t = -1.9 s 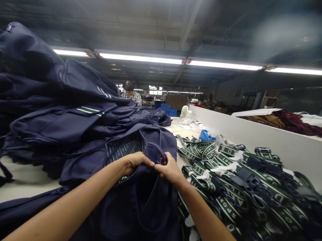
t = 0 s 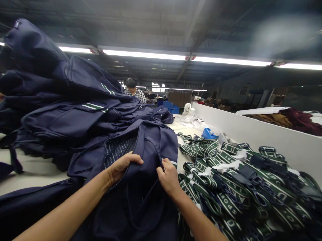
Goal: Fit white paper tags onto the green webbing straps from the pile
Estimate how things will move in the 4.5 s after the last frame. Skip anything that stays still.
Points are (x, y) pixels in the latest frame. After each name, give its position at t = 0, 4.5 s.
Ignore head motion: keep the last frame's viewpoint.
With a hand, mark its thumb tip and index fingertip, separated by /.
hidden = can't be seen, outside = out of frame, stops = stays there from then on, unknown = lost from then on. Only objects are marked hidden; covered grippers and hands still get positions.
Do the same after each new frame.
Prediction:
navy bag with green and white stripe: (138, 179) (69, 137)

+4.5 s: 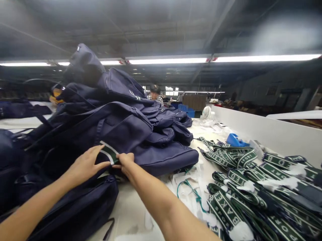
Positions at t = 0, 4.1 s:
navy bag with green and white stripe: (108, 137) (147, 117)

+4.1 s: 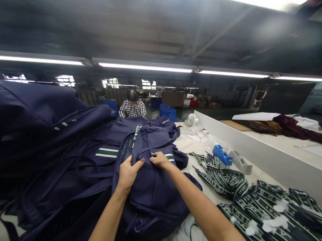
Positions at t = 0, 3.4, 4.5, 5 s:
navy bag with green and white stripe: (151, 171) (151, 145) stops
navy bag with green and white stripe: hidden (33, 99) (102, 198) (100, 202)
right hand: (149, 158)/(152, 160) (84, 83)/(95, 86) (120, 182)/(118, 182) (133, 163)/(135, 171)

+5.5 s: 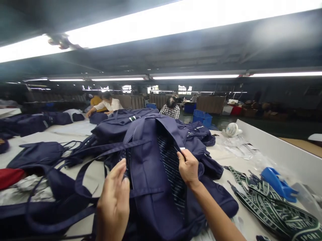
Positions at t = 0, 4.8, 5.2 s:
navy bag with green and white stripe: (153, 174) (151, 200) (164, 200)
left hand: (128, 180)/(124, 168) (180, 217)/(173, 204) (168, 198)/(161, 188)
right hand: (179, 152)/(176, 155) (182, 201)/(178, 195) (189, 185)/(186, 181)

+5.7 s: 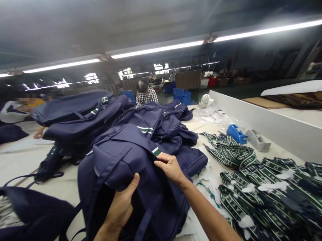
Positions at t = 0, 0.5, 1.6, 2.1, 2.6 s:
navy bag with green and white stripe: (131, 174) (131, 174) (125, 173) (120, 168) (124, 174)
left hand: (139, 171)/(136, 164) (134, 171)/(131, 163) (133, 170)/(130, 160) unknown
right hand: (155, 163)/(151, 163) (157, 164)/(149, 163) (152, 182)/(137, 177) (151, 189)/(140, 185) (146, 171)/(141, 166)

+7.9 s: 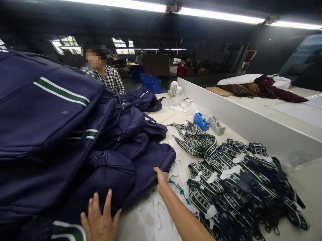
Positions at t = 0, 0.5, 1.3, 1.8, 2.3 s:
navy bag with long handles: (148, 167) (139, 168) (177, 167) outside outside
left hand: (117, 205)/(108, 191) (96, 189)/(91, 177) (80, 201)/(112, 185) outside/(69, 217) (123, 217)/(132, 204)
right hand: (154, 167)/(155, 167) (156, 164)/(158, 162) (220, 139)/(221, 133) (152, 162)/(157, 150) unknown

